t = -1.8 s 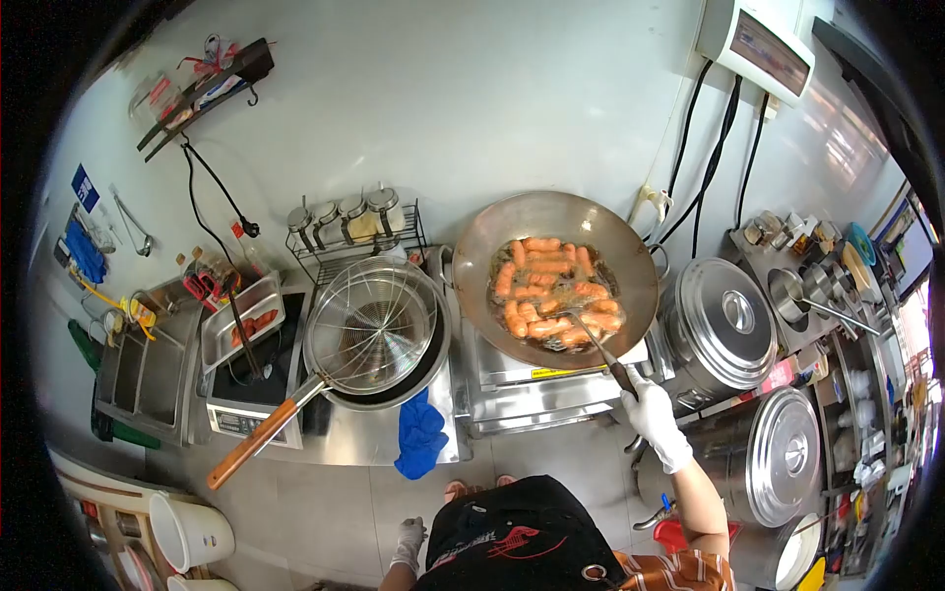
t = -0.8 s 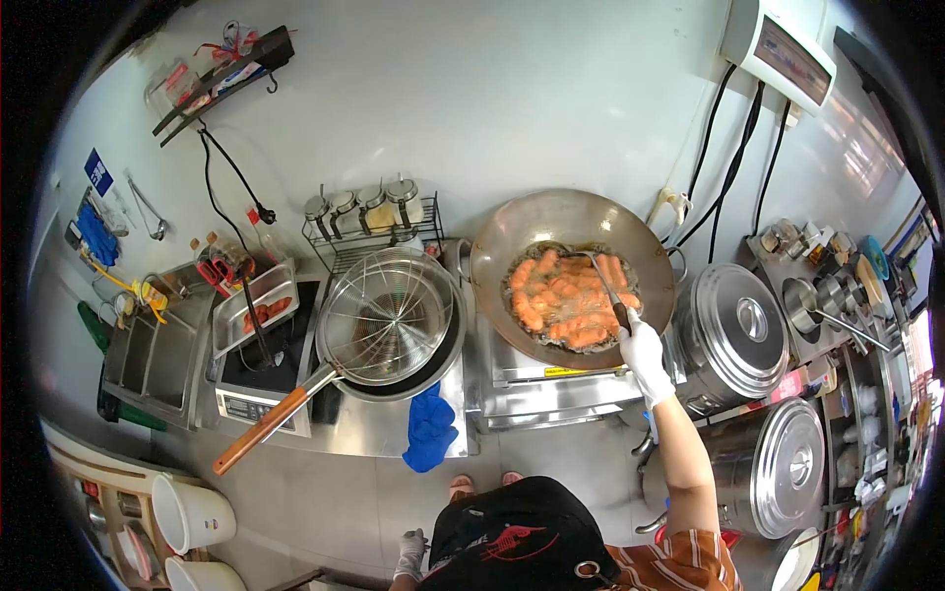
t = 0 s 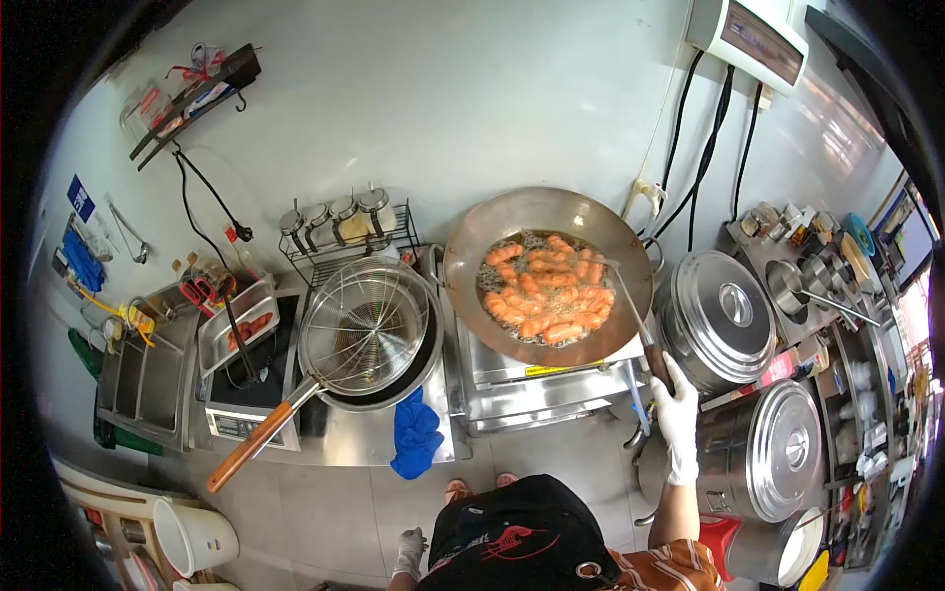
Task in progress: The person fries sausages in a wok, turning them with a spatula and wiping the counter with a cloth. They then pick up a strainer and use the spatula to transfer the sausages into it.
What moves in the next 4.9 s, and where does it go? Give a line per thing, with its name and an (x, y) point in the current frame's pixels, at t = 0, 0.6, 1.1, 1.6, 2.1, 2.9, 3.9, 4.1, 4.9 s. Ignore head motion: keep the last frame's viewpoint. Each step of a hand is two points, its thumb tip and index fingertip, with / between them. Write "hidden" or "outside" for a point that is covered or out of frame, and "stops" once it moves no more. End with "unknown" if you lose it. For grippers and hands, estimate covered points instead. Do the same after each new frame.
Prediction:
metal spatula with dark wooden handle: (638, 319) (644, 371) (641, 384) (633, 378) (628, 376) (558, 300) (621, 337) (646, 337) (645, 371)
batch of small sausages: (549, 291) (554, 289) (554, 289) (554, 289) (554, 289) (547, 267) (551, 284) stops
left hand: (418, 525)/(421, 531) (425, 507)/(428, 513) (425, 517)/(426, 523) (425, 515)/(427, 521) (423, 514)/(424, 521) (421, 523)/(424, 529) (420, 516)/(423, 521) stops
right hand: (657, 379)/(667, 354) (681, 438)/(688, 409) (674, 440)/(681, 411) (671, 436)/(678, 407) (662, 433)/(670, 403) (582, 344)/(591, 320) (648, 390)/(656, 361) (675, 401)/(683, 369) (681, 429)/(688, 399)

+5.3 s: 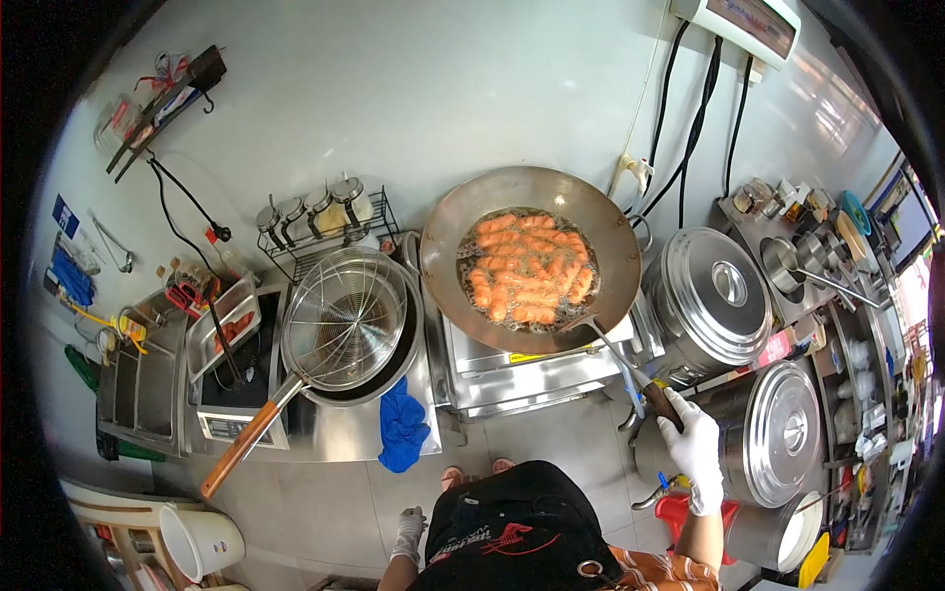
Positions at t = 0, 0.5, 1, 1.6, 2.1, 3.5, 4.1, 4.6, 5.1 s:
metal spatula with dark wooden handle: (626, 362) (619, 362) (530, 319) (557, 282) (538, 330) (551, 308) (561, 358) (529, 277) (572, 316)
batch of small sausages: (530, 269) (530, 269) (509, 259) (510, 258) (488, 274) (498, 263) (499, 264) (515, 249) (514, 269)
left hand: (418, 505)/(420, 510) (422, 509)/(426, 516) (414, 519)/(418, 525) (390, 507)/(393, 511) (249, 426)/(243, 419) (299, 494)/(297, 493) (333, 516)/(328, 511) stops
right hand: (665, 422)/(673, 392) (660, 420)/(666, 387) (562, 367)/(570, 342) (583, 327)/(590, 302) (565, 385)/(576, 356) (576, 374)/(589, 340) (587, 415)/(598, 385) (546, 326)/(560, 303) (592, 364)/(602, 336)

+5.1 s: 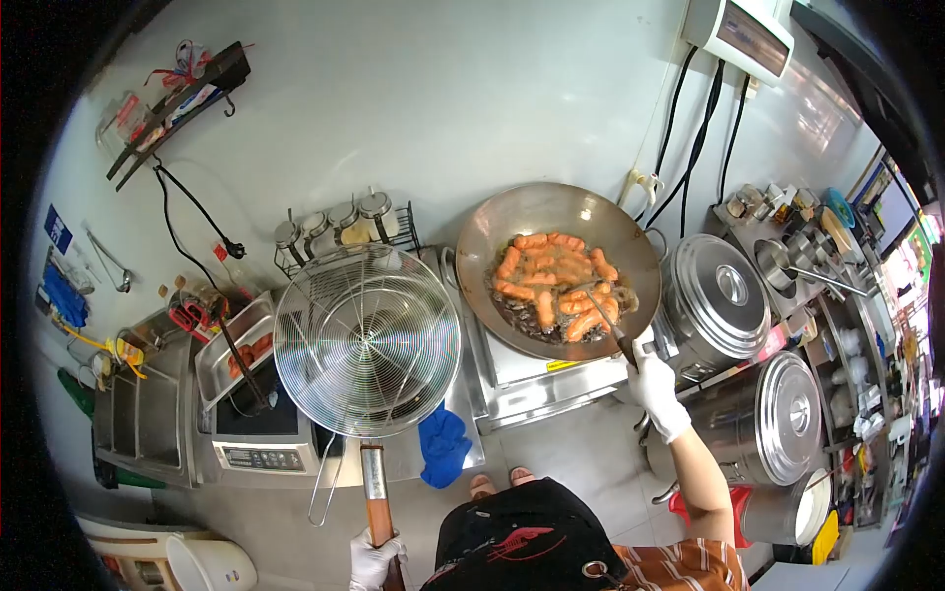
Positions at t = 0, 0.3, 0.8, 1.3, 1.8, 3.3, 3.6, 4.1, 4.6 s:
metal spatula with dark wooden handle: (610, 324) (623, 325) (642, 362) (587, 346) (577, 276) (600, 331) (581, 294) (618, 300) (670, 315)
wire strainer with wooden handle: (368, 362) (371, 358) (364, 361) (367, 355) (368, 359) (384, 353) (380, 359) (386, 358) (396, 348)
batch of small sausages: (557, 282) (554, 283) (546, 283) (550, 273) (555, 258) (563, 267) (558, 260) (567, 272) (566, 276)
left hand: (399, 540)/(393, 537) (394, 540)/(389, 536) (381, 540)/(377, 536) (391, 536)/(387, 532) (424, 533)/(420, 530) (435, 535)/(430, 532) (438, 539)/(431, 536) (443, 537)/(438, 533) (441, 526)/(437, 523)
right hand: (630, 366)/(638, 339) (648, 377)/(656, 349) (674, 420)/(684, 389) (608, 391)/(615, 369) (602, 320)/(609, 299) (628, 372)/(633, 349) (607, 335)/(613, 313) (640, 340)/(645, 318) (694, 367)/(702, 335)

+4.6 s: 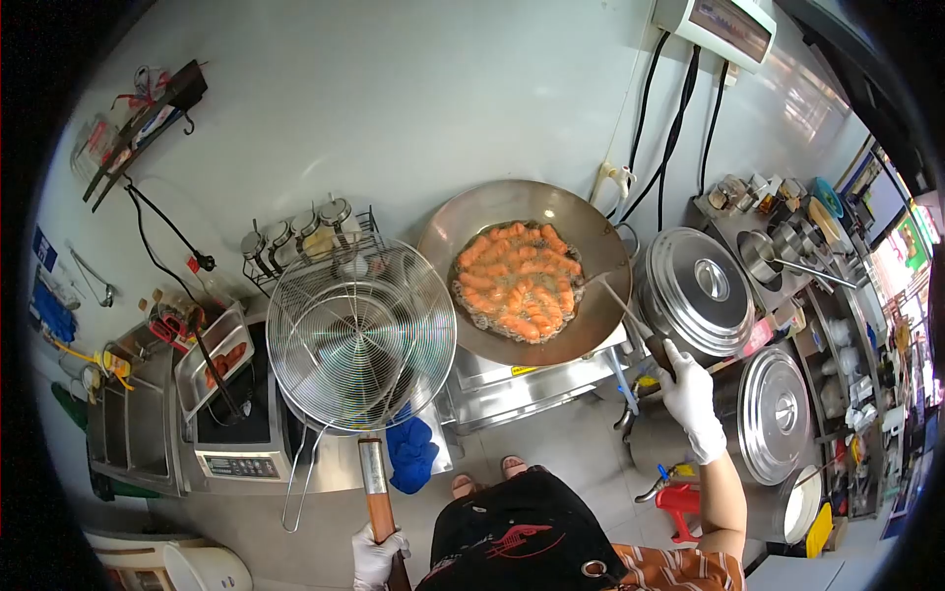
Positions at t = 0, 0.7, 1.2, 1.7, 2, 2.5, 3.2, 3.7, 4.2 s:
metal spatula with dark wooden handle: (635, 318) (573, 260) (544, 277) (571, 280) (538, 257) (585, 280) (598, 357) (531, 293) (575, 300)
wire strainer with wooden handle: (362, 355) (355, 364) (351, 371) (351, 370) (349, 372) (345, 374) (353, 359) (349, 368) (353, 368)
right hand: (661, 373)/(670, 338) (598, 313)/(607, 288) (572, 323)/(578, 296) (601, 334)/(609, 305) (564, 305)/(572, 277) (625, 338)/(629, 308) (641, 401)/(644, 374) (561, 339)/(567, 317) (599, 345)/(607, 318)

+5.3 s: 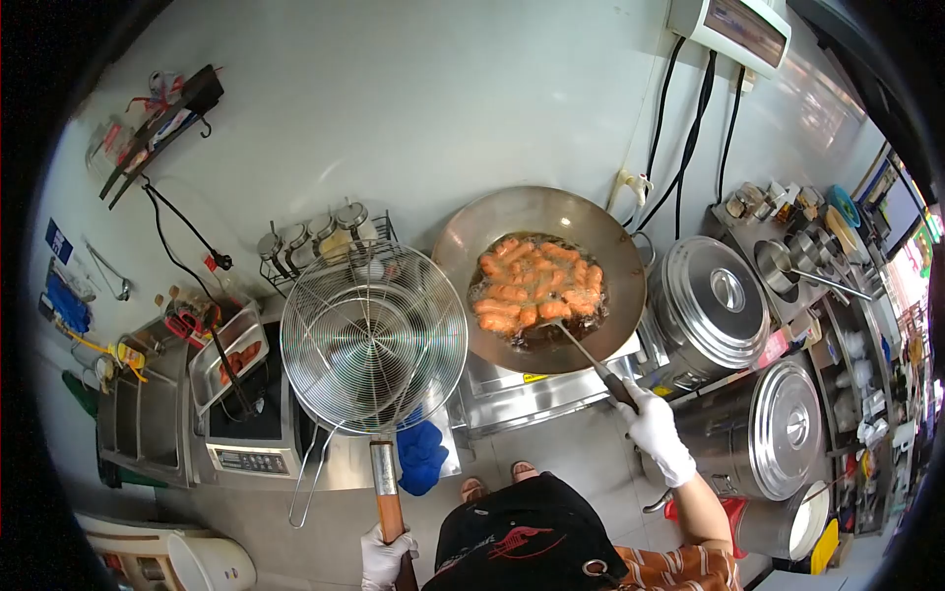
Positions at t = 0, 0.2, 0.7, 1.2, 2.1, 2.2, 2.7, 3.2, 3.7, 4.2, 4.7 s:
metal spatula with dark wooden handle: (591, 359) (563, 335) (569, 279) (610, 327) (586, 353) (572, 338) (565, 286) (591, 333) (575, 336) stops
wire strainer with wooden handle: (375, 358) (373, 361) (368, 367) (380, 360) (383, 356) (383, 359) (378, 370) (380, 365) (368, 369) (356, 373) (337, 389)
batch of small sausages: (536, 284) (531, 276) (528, 266) (543, 296) (536, 284) (533, 280) (529, 271) (542, 293) stops
left hand: (410, 535)/(405, 532) (412, 540)/(407, 538) (415, 543)/(411, 542) (417, 537)/(413, 534) (418, 538)/(415, 536) (420, 541)/(416, 539) stops
right hand: (622, 406)/(628, 380) (591, 381)/(597, 356) (597, 326)/(603, 302) (642, 377)/(647, 346) (617, 397)/(622, 371) (603, 384)/(609, 359) (592, 326)/(598, 303) (616, 376)/(619, 349) (602, 386)/(610, 361) (654, 404)/(644, 405) (538, 422)/(533, 427)

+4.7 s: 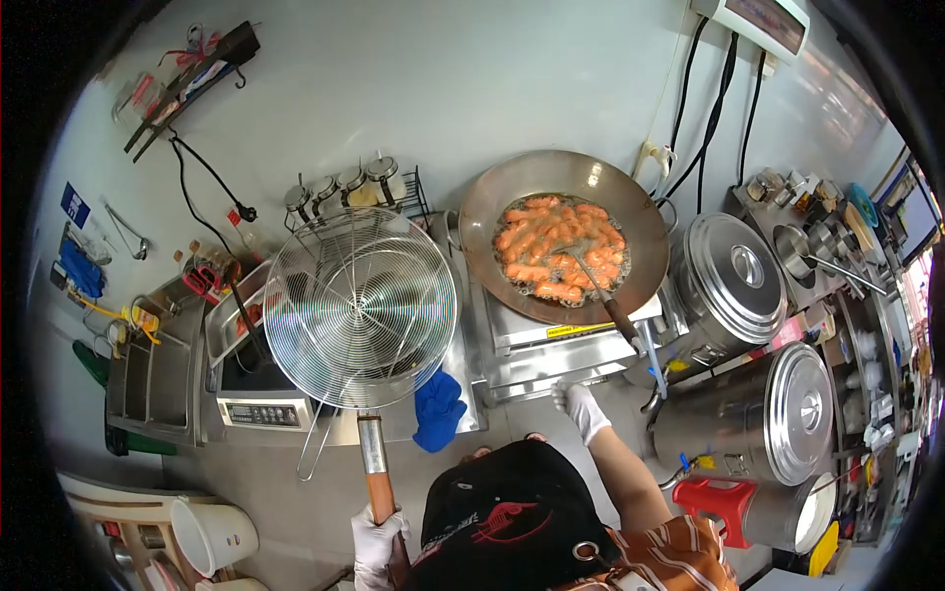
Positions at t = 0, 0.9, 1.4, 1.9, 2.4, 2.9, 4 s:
wire strainer with wooden handle: (360, 328) (344, 338) (354, 327) (359, 321) (355, 321) (359, 306) (357, 308)
left hand: (401, 516)/(398, 513) (396, 521)/(396, 518) (400, 513)/(399, 510) (398, 507)/(394, 504) (403, 504)/(397, 502) (409, 489)/(405, 487) (419, 496)/(414, 492)
right hand: (558, 382)/(553, 387) (525, 344)/(525, 349) (554, 352)/(550, 359) (528, 344)/(529, 356) (535, 348)/(532, 358) (674, 333)/(665, 334) (527, 351)/(531, 356)

